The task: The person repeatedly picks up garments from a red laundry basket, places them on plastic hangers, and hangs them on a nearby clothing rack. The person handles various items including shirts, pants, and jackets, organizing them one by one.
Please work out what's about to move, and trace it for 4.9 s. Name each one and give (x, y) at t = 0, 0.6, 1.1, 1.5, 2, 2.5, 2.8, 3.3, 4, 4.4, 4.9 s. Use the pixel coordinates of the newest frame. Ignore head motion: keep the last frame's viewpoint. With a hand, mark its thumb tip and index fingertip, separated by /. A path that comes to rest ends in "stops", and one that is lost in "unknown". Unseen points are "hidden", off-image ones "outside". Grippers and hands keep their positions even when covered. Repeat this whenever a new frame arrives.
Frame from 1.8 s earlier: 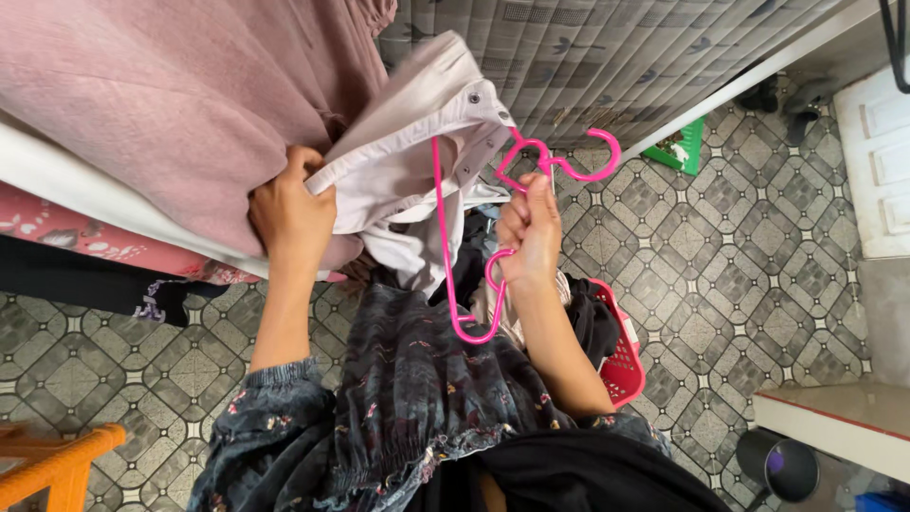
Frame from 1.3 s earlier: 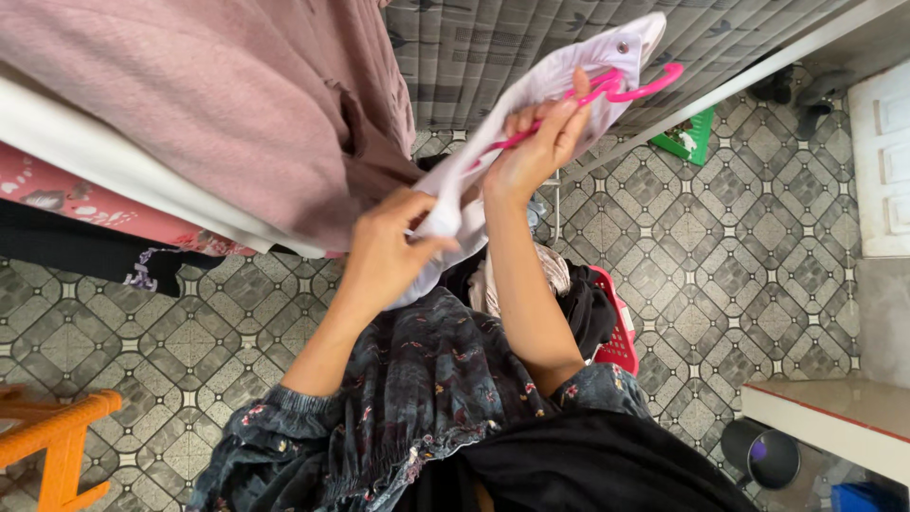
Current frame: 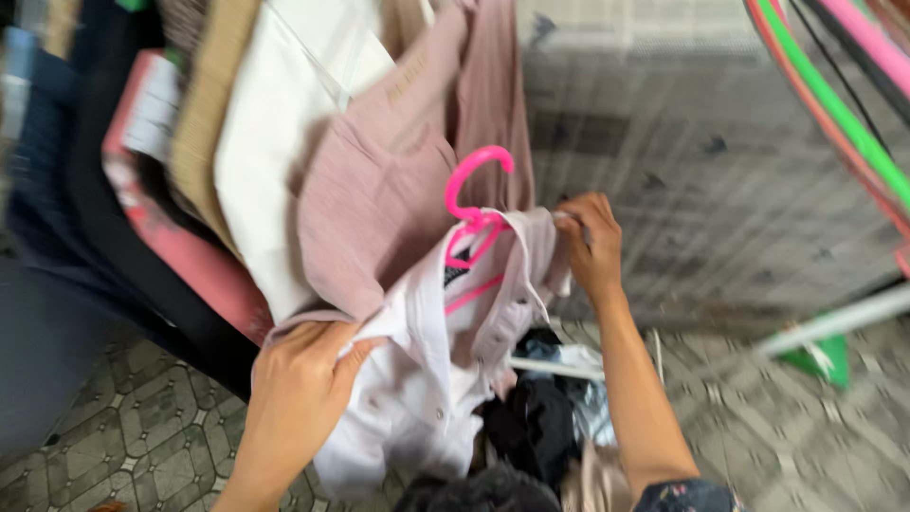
pale pink button-up shirt: (427, 356) (445, 120) (420, 196) (381, 244) (483, 330) stops
bright pink plastic hanger: (472, 249) outside (554, 14) hidden hidden hidden hidden hidden hidden hidden hidden
black blazer with pale piping: (533, 420) (533, 420) (533, 420) (533, 420) (533, 420) (533, 420) (533, 420) (533, 420) (514, 343) (527, 360) (537, 401)
left hand: (382, 344)/(367, 322) outside (389, 224)/(296, 186) (412, 346)/(403, 354) (422, 408)/(412, 394) (451, 509)/(447, 493) outside (470, 504)/(469, 496) (458, 462)/(465, 468) (500, 467)/(504, 460) (488, 500)/(480, 501)
right hand: (556, 215)/(560, 213) outside outside (507, 162)/(506, 170) (563, 363)/(565, 353) outside outside (502, 457)/(500, 448) (478, 472)/(477, 482) (544, 472)/(532, 476) (552, 448)/(544, 429)

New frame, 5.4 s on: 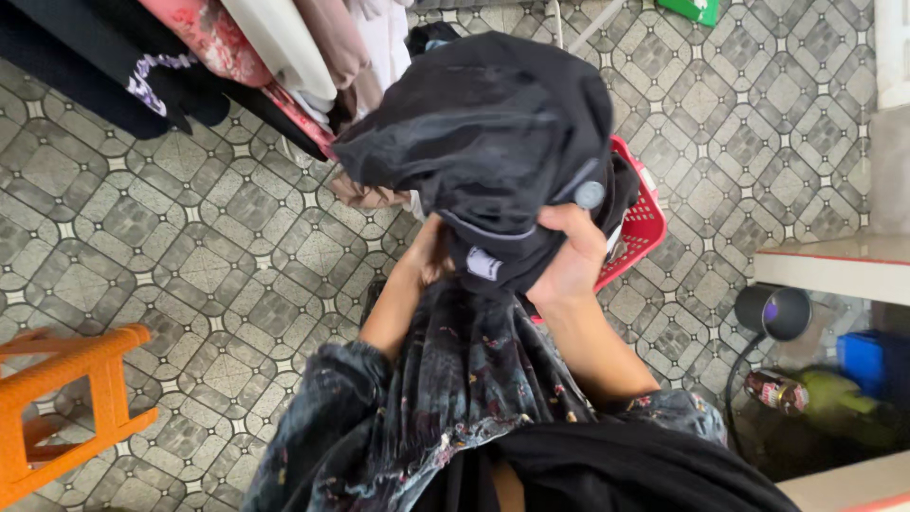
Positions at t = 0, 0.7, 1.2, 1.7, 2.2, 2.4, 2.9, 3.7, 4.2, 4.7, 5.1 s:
black blazer with pale piping: (483, 149) (333, 229) (318, 294) (357, 230) (472, 161) (480, 45) outside outside outside outside outside
thin black wire hanger: hidden hidden hidden hidden hidden hidden hidden outside (583, 124) (594, 65) outside
left hand: (445, 201)/(478, 213) (374, 283)/(405, 281) (241, 298)/(215, 244) (275, 221)/(278, 233) (439, 68)/(458, 73) outside unknown
right hand: (548, 211)/(534, 153) (462, 199)/(460, 169) (394, 168)/(402, 155) (472, 159)/(462, 132) (508, 91)/outside unknown

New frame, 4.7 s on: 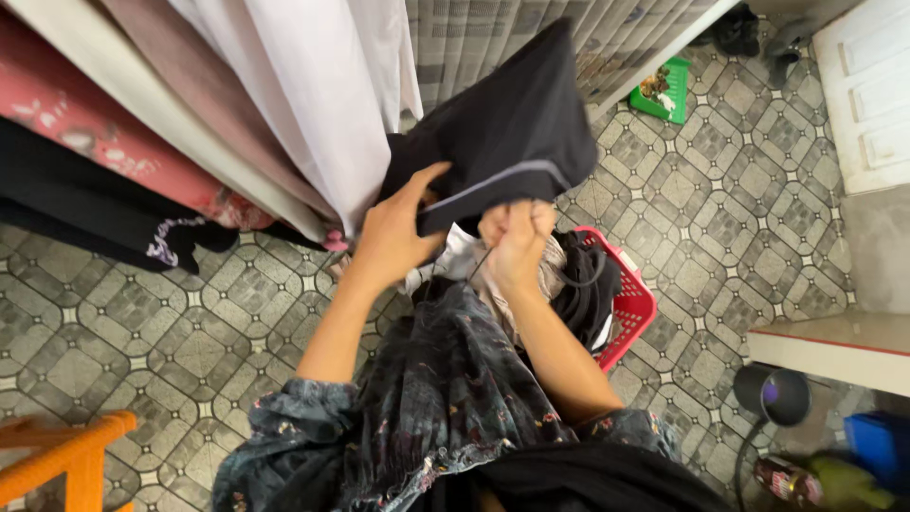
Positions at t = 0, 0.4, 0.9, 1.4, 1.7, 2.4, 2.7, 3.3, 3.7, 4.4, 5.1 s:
black blazer with pale piping: (491, 142) (493, 155) (466, 188) (399, 174) (379, 158) outside outside (213, 21) (224, 31) (381, 192) (446, 212)
thin black wire hanger: (512, 242) (541, 152) (581, 142) (392, 62) outside outside outside outside hidden hidden hidden
left hand: (437, 236)/(441, 176) (399, 204)/(397, 172) (395, 225)/(365, 158) (300, 195)/(282, 185) (264, 213)/(238, 192) unknown
right hand: (516, 191)/(513, 217) (600, 77)/(574, 89) (540, 95)/(532, 96) (511, 142)/(512, 115) (521, 40)/outside outside outside outside outside (507, 274)/(507, 277) (489, 321)/(483, 318)

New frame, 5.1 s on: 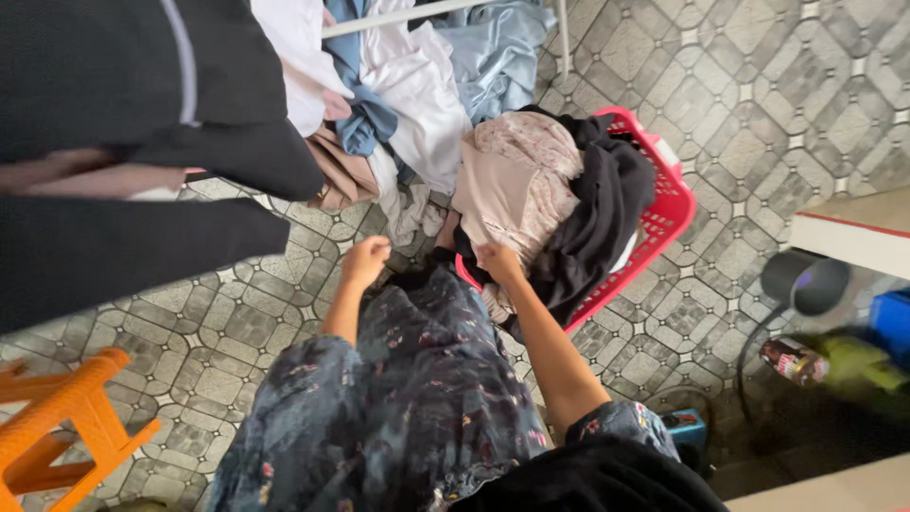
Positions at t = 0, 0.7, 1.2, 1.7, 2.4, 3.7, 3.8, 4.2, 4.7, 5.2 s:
white shirt with brown yoke: (412, 100) (412, 100) (419, 107) (456, 185) (433, 324) (335, 369) (366, 365) (383, 450) (372, 138) (384, 39)
left hand: (389, 246)/(390, 241) (388, 227)/(389, 221) (369, 193)/(379, 193) (451, 276)/(451, 259) (330, 271)/(339, 239) (248, 367)/(205, 307) (257, 391)/(148, 321) (351, 316)/(364, 270) unknown
right hand: (475, 251)/(469, 243) (420, 127)/(423, 112) (438, 232)/(437, 246) (544, 251)/(540, 225) (550, 222)/(549, 195) (481, 259)/(478, 254) (476, 271)/(452, 267) (452, 382)/(428, 314) unknown

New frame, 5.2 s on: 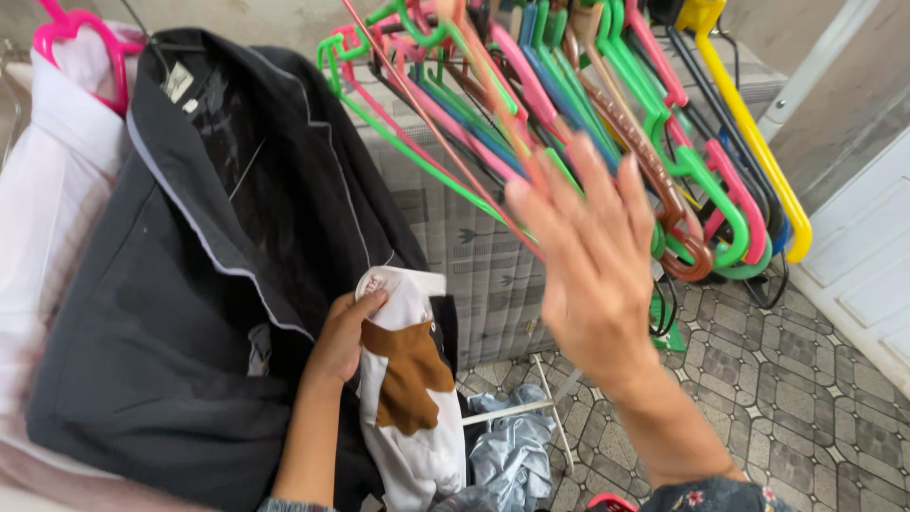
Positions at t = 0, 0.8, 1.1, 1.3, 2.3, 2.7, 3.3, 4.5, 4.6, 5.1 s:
white shirt with brown yoke: (409, 391) (419, 433) (444, 398) (471, 389) (434, 434) (399, 473) (193, 274) (309, 363) (314, 374) (378, 390)
salmon plastic hanger: (476, 107) (477, 455) (504, 474) (510, 414) (434, 342) (426, 337) hidden hidden hidden hidden
left hand: (379, 292)/(395, 296) (401, 363)/(407, 342) (479, 436)/(490, 410) (421, 447)/(425, 404) (363, 448)/(348, 457) (305, 487)/(288, 476) outside (335, 436)/(329, 434) (342, 456)/(335, 452) outside/(380, 511)
right hand: (552, 225)/(525, 191) (506, 495)/(491, 480) (496, 425)/(489, 420) (521, 364)/(522, 368) (466, 386)/(459, 341) (496, 319)/(496, 304) (303, 24)/outside (531, 436)/(533, 426) (532, 440)/(535, 427) outside

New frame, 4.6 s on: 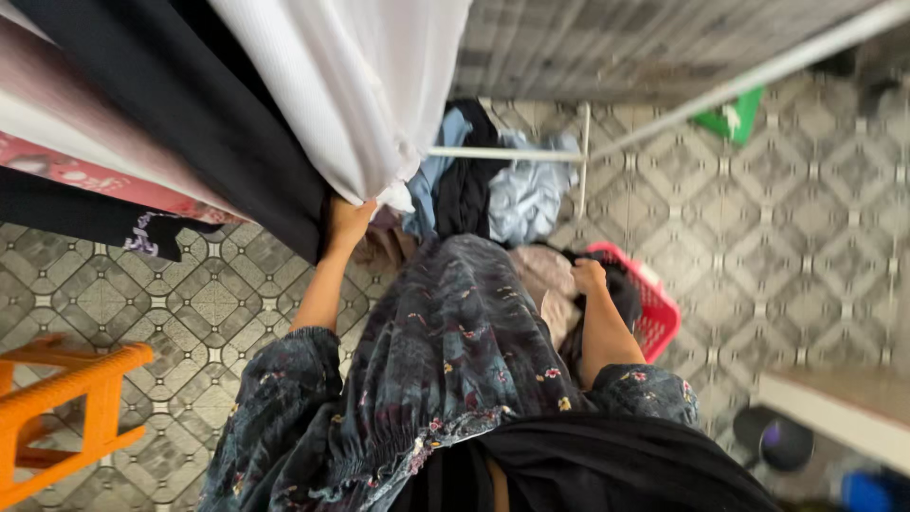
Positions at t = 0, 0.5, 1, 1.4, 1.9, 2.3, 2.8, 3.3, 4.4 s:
white shirt with brown yoke: (363, 92) (460, 159) stops
plain black garment: (464, 178) (464, 178) (464, 178) (464, 178) (464, 178) (516, 201) (553, 269) (590, 265) (424, 256)
left hand: (374, 194)/(367, 187) (387, 250)/(392, 248) (432, 282)/(431, 277) (442, 275)/(438, 268) (456, 254)/(449, 242) (467, 362)/(464, 361) (429, 284)/(438, 293) (552, 266)/(552, 240) (390, 222)/(425, 206)
right hand: (559, 256)/(567, 245) (507, 358)/(509, 347) (514, 329)/(515, 318) (493, 302)/(493, 295) (481, 292)/(477, 290) (481, 263)/(476, 261) (583, 383)/(582, 376) (576, 352)/(584, 344) (527, 299)/(532, 268)

